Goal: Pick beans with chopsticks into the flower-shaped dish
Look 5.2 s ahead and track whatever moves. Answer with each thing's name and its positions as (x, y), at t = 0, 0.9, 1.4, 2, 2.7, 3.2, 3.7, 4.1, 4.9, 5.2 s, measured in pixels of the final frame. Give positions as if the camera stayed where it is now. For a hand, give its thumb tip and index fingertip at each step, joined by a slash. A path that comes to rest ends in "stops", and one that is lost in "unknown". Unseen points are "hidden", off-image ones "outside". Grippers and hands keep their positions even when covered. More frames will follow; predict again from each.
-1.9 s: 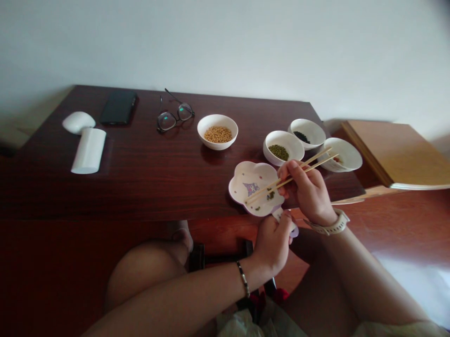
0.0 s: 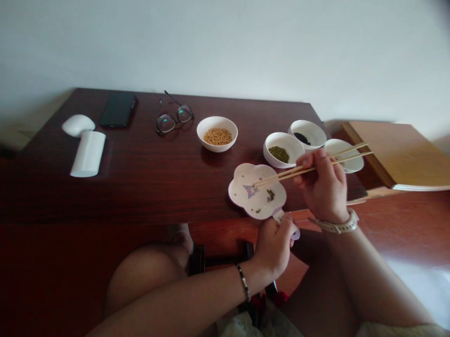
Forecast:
pair of wooden chopsticks: (312, 167) (316, 163) (314, 166) (351, 148) (297, 173) (297, 173) (306, 166) (343, 147) (294, 174) (293, 174)
right hand: (319, 148)/(309, 167) (312, 148)/(304, 169) (309, 150)/(301, 171) (369, 131)/(346, 148) (294, 156)/(289, 177) (295, 156)/(289, 178) (306, 146)/(302, 167) (361, 131)/(345, 147) (290, 159)/(286, 178) (291, 158)/(286, 178)

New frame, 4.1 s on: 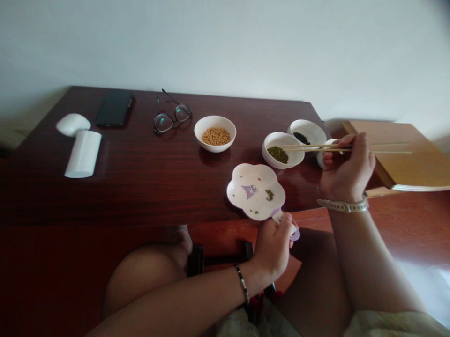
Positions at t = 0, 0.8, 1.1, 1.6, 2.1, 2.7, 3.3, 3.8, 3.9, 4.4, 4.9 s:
pair of wooden chopsticks: (343, 148) (293, 175) (292, 175) (292, 174) (291, 175) (297, 172) (297, 171) (285, 178) stops
right hand: (362, 131)/(345, 148) (288, 160)/(285, 180) (289, 159)/(285, 180) (290, 157)/(285, 177) (288, 158)/(284, 179) (293, 155)/(288, 176) (293, 154)/(289, 175) (282, 160)/(280, 181) (282, 161)/(280, 181) (281, 162)/(279, 182) (279, 163)/(278, 182)

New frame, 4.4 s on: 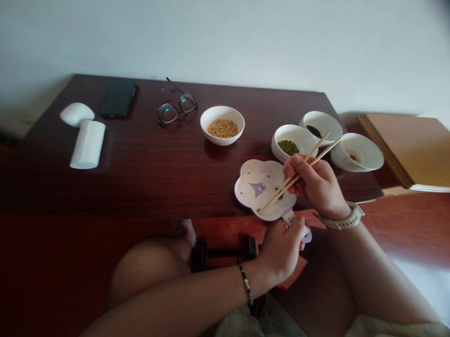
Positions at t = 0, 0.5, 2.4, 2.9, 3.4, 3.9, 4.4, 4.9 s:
pink flower-shaped dish with handle: (266, 190) (265, 191) (266, 197) (265, 198) (265, 198) (266, 201) stops
left hand: (302, 212)/(303, 237) (301, 214)/(302, 238) (305, 219)/(304, 245) (306, 219)/(304, 246) (307, 220)/(306, 246) (309, 220)/(307, 245) (312, 220)/(305, 241) (313, 225)/(308, 250)
right hand: (293, 156)/(290, 178) (292, 157)/(288, 178) (289, 161)/(285, 181) (287, 162)/(283, 182) (287, 163)/(283, 182) (286, 163)/(283, 184) (284, 165)/(283, 186) (284, 167)/(283, 186)

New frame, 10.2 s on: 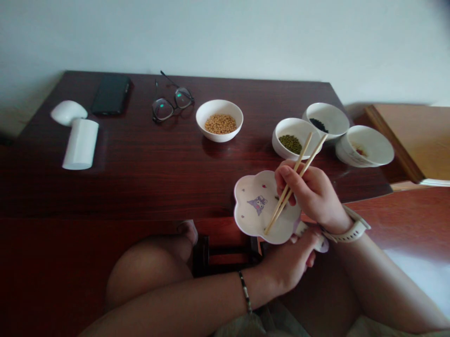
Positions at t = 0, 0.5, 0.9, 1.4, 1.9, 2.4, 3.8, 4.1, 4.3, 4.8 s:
pair of wooden chopsticks: (292, 183) (293, 184) (293, 183) (292, 184) (293, 185) (293, 186) (289, 190) stops

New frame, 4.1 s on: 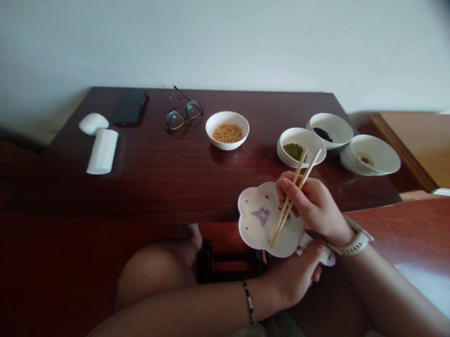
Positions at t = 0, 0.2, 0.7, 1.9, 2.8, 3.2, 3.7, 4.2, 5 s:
pink flower-shaped dish with handle: (272, 219) (272, 219) (271, 217) (268, 205) stops
pair of wooden chopsticks: (292, 198) (292, 198) (292, 198) (365, 171) (358, 178) (353, 178) (352, 176) (357, 174) (404, 144)
right hand: (281, 182)/(282, 200) (280, 182)/(282, 200) (281, 181)/(283, 199) (353, 161)/(326, 182) (341, 169)/(323, 185) (334, 171)/(317, 185) (336, 170)/(314, 184) (340, 165)/(320, 182) outside/(402, 143)

